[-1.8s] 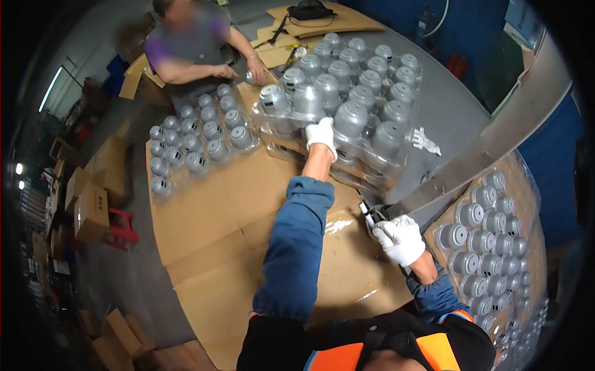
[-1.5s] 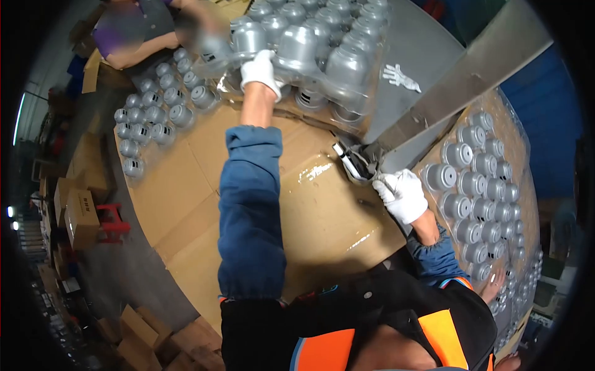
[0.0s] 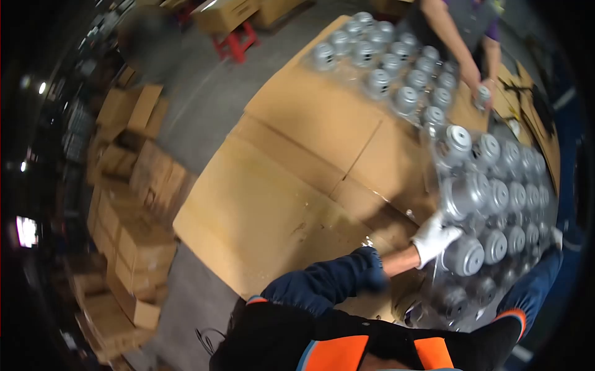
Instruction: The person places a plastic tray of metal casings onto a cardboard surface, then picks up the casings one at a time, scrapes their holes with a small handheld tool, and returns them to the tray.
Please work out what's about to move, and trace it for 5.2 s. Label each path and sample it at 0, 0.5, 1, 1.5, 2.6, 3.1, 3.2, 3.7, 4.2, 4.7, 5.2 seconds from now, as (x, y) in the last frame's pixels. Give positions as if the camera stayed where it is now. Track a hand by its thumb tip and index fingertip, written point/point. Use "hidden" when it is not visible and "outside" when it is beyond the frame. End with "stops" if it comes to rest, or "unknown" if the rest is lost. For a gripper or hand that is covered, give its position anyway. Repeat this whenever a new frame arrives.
clear plastic tray of casings: (491, 223) (494, 215) (488, 223) (476, 211) (262, 237) (297, 247) (299, 248) (302, 243) (302, 248) (293, 258) (293, 258)
small metal scraping tool: (379, 330) (379, 330) (379, 330) (379, 330) (379, 330) (379, 330) (379, 330) (384, 333) (389, 336) (302, 340) (238, 310)
silver metal casing: (449, 302) (447, 305) (435, 295) (420, 294) (151, 268) (196, 257) (200, 255) (210, 234) (216, 248) (211, 258) (188, 268)
silver metal casing: (482, 291) (480, 296) (469, 292) (456, 286) (182, 293) (225, 282) (227, 278) (234, 262) (240, 272) (228, 282) (228, 282)
silver metal casing: (507, 276) (505, 281) (497, 287) (487, 283) (225, 303) (257, 295) (258, 292) (261, 284) (270, 293) (258, 300) (258, 300)
silver metal casing: hidden hidden hidden (516, 281) (269, 315) (287, 308) (288, 308) (292, 308) (299, 315) (290, 322) (290, 322)
silver metal casing: hidden hidden hidden hidden (311, 321) (315, 315) (316, 320) (319, 330) (327, 333) (320, 338) (320, 338)
silver metal casing: (463, 256) (464, 259) (453, 247) (437, 238) (150, 235) (210, 235) (217, 231) (227, 210) (231, 221) (215, 235) (215, 235)
silver metal casing: (491, 246) (493, 250) (482, 246) (473, 238) (191, 249) (243, 253) (247, 248) (254, 231) (260, 241) (243, 258) (243, 258)
silver metal casing: (513, 239) (515, 245) (506, 246) (499, 238) (238, 260) (277, 267) (280, 263) (284, 254) (293, 263) (277, 277) (277, 277)
silver metal casing: (530, 235) (532, 241) (528, 245) (524, 240) (283, 272) (310, 281) (312, 282) (316, 279) (323, 286) (309, 298) (309, 298)
silver metal casing: hidden hidden (547, 244) (546, 241) (337, 276) (344, 288) (344, 293) (345, 301) (353, 306) (343, 314) (343, 314)
silver metal casing: (467, 194) (467, 194) (459, 183) (449, 166) (159, 196) (232, 209) (240, 204) (248, 183) (248, 190) (232, 208) (232, 208)
left hand: (458, 231)/(459, 214) (460, 235)/(460, 205) (450, 227)/(456, 197) (439, 225)/(442, 182) (169, 211)/(187, 183) (209, 213)/(229, 196) (219, 207)/(236, 191) (225, 196)/(228, 177) (222, 206)/(223, 190) (211, 271)/(217, 251) (187, 279)/(185, 255)
right hand: (567, 205)/(567, 208) (559, 193)/(559, 195) (560, 227)/(560, 226) (558, 232)/(561, 231) (358, 297)/(370, 290) (359, 304)/(366, 304) (357, 305)/(364, 306) (376, 330)/(376, 328) (386, 334)/(389, 337) (298, 339)/(305, 333) (232, 310)/(235, 306)

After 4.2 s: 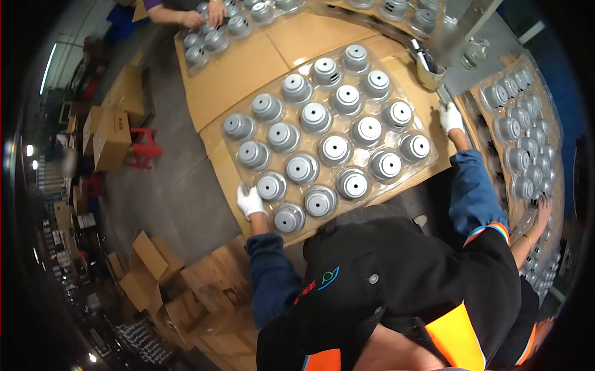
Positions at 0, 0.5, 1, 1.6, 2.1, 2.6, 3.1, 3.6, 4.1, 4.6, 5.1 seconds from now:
small metal scraping tool: (443, 103) (408, 159) (343, 185) (341, 198) (338, 197) (336, 198) (358, 188) (359, 186) (358, 185) (349, 187) (350, 189)
silver metal casing: (289, 219) (292, 216) (279, 218) (312, 221) (314, 219) (309, 222) (287, 220) stops
left hand: (253, 187)/(242, 180) (303, 224)/(287, 206) (288, 229)/(263, 213) (326, 235)/(285, 204) (327, 236)/(291, 198) (326, 235)/(281, 203) (295, 231)/(279, 214) (322, 220)/(312, 190) (314, 214)/(294, 184) (335, 224)/(301, 202) (333, 224)/(302, 208)
right hand: (441, 105)/(446, 106) (405, 162)/(402, 157) (339, 194)/(338, 193) (336, 209)/(338, 197) (333, 206)/(334, 195) (330, 208)/(330, 197) (355, 199)/(355, 189) (357, 196)/(357, 186) (356, 192)/(352, 189) (344, 196)/(336, 189) (345, 197)/(334, 189)

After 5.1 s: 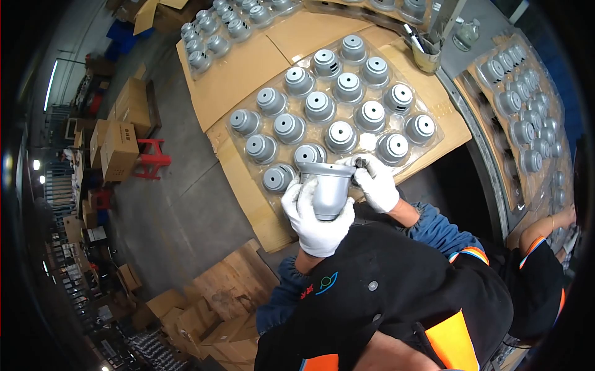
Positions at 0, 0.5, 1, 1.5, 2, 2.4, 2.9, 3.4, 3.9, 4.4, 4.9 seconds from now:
small metal scraping tool: (359, 163) (404, 151) (409, 144) (407, 137) (425, 138) (439, 121) (443, 124) (435, 126) (439, 124) (457, 108) (458, 107)
silver metal casing: (361, 169) (361, 169) (368, 167) (385, 154) (396, 162) (370, 164) (359, 170) stops
silver metal casing: (392, 148) (392, 148) (392, 148) (392, 148) (392, 148) (392, 148) (397, 147) (404, 142) (410, 141) (398, 145) (393, 146)
left hand: (345, 200)/(311, 180) (344, 202)/(334, 177) (375, 177)/(363, 150) (401, 170)/(372, 157) (415, 172)/(387, 161) (382, 172)/(359, 152) (407, 160)/(397, 135) (426, 154)/(393, 142) (436, 152)/(400, 138) (411, 153)/(400, 132) (433, 138)/(425, 114)
right hand: (354, 172)/(343, 164) (402, 153)/(396, 151) (409, 150)/(404, 146) (405, 146)/(399, 140) (423, 147)/(415, 141) (438, 126)/(434, 119) (443, 129)/(436, 127) (433, 135)/(429, 130) (436, 134)/(431, 128) (455, 112)/(450, 107) (457, 110)/(453, 109)

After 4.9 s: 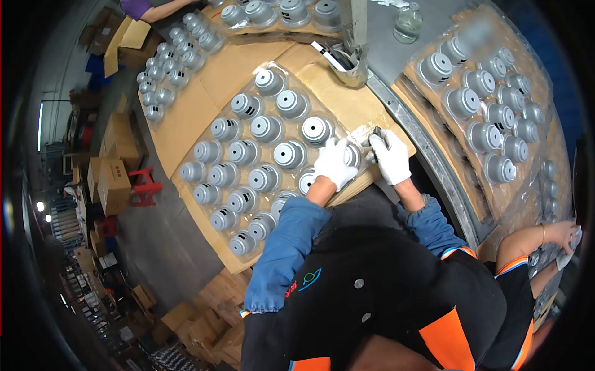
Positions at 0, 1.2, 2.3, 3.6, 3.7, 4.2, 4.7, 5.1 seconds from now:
small metal scraping tool: (376, 133) (384, 118) (256, 207) (253, 216) (256, 216) (264, 209) (252, 208) (258, 205)
silver metal casing: (242, 200) (242, 200) (242, 200) (242, 200) (242, 200) (241, 200) (230, 219) (237, 224)
left hand: (353, 169)/(343, 143) (344, 173)/(331, 150) (228, 224)/(213, 214) (216, 230)/(200, 226) (222, 226)/(208, 218) (246, 214)/(232, 191) (223, 225)/(212, 214) (228, 233)/(224, 216)
right hand: (372, 138)/(370, 135) (378, 123)/(376, 117) (255, 214)/(254, 210) (254, 223)/(252, 216) (256, 225)/(255, 219) (263, 217)/(263, 210) (254, 215)/(252, 207) (255, 214)/(255, 207)

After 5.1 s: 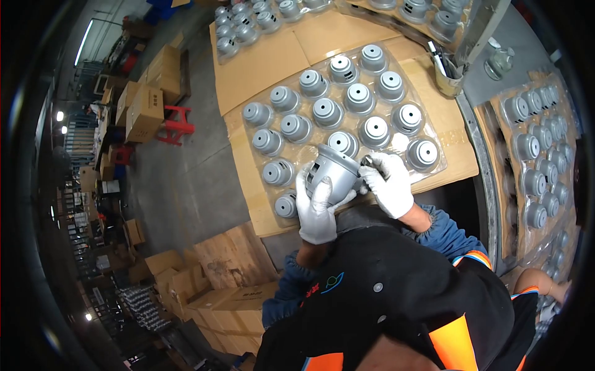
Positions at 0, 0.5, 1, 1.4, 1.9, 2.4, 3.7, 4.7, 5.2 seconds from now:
small metal scraping tool: (365, 161) (374, 156) (393, 150) (403, 139) (397, 148) (404, 145) (417, 126) (448, 115) (443, 108)
silver metal casing: (332, 175) (332, 170) (311, 156) stops
silver metal casing: (342, 145) (342, 145) (342, 145) (340, 142) (361, 160) (369, 159) (340, 146) stops
left hand: (325, 180)/(315, 162) (331, 177)/(309, 159) (319, 161)/(304, 136) (348, 151)/(328, 132) (375, 171)/(343, 152) (386, 170)/(353, 153) (397, 149)/(366, 131) (402, 130)/(395, 101) (415, 112)/(398, 99)
right hand: (361, 170)/(359, 163) (371, 163)/(367, 158) (390, 156)/(387, 153) (399, 144)/(397, 140) (392, 157)/(390, 148) (399, 152)/(395, 145) (412, 133)/(410, 127) (443, 118)/(441, 115) (441, 110)/(439, 107)

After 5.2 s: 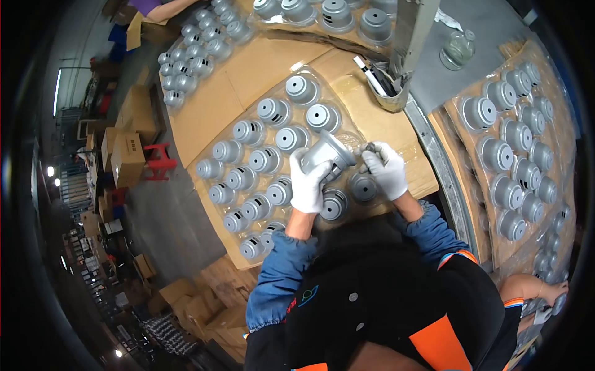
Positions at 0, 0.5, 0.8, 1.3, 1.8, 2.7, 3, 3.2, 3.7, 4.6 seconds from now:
small metal scraping tool: (369, 147) (351, 161) (361, 160) (364, 159) (384, 141) (293, 207) (249, 224) (253, 227) (252, 230) (269, 208)
silver metal casing: (327, 158) (322, 180) (330, 182) (335, 181) (342, 152) (331, 161) stops
silver metal casing: (221, 194) (221, 194) (221, 194) (221, 194) (221, 194) (216, 197) (225, 233) (230, 239) (232, 243) (220, 192)
left hand: (330, 166)/(315, 151) (298, 178)/(322, 167) (306, 181)/(328, 172) (309, 176)/(333, 168) (348, 167)/(340, 140) (221, 199)/(207, 192) (213, 237)/(215, 222) (224, 246)/(219, 229) (227, 252)/(220, 233) (229, 199)/(218, 181)
right hand: (365, 153)/(364, 147) (347, 168)/(346, 163) (353, 168)/(353, 164) (356, 166)/(356, 162) (378, 146)/(376, 141) (289, 214)/(292, 208) (248, 232)/(248, 225) (250, 236)/(253, 226) (248, 238)/(250, 231) (265, 213)/(267, 210)

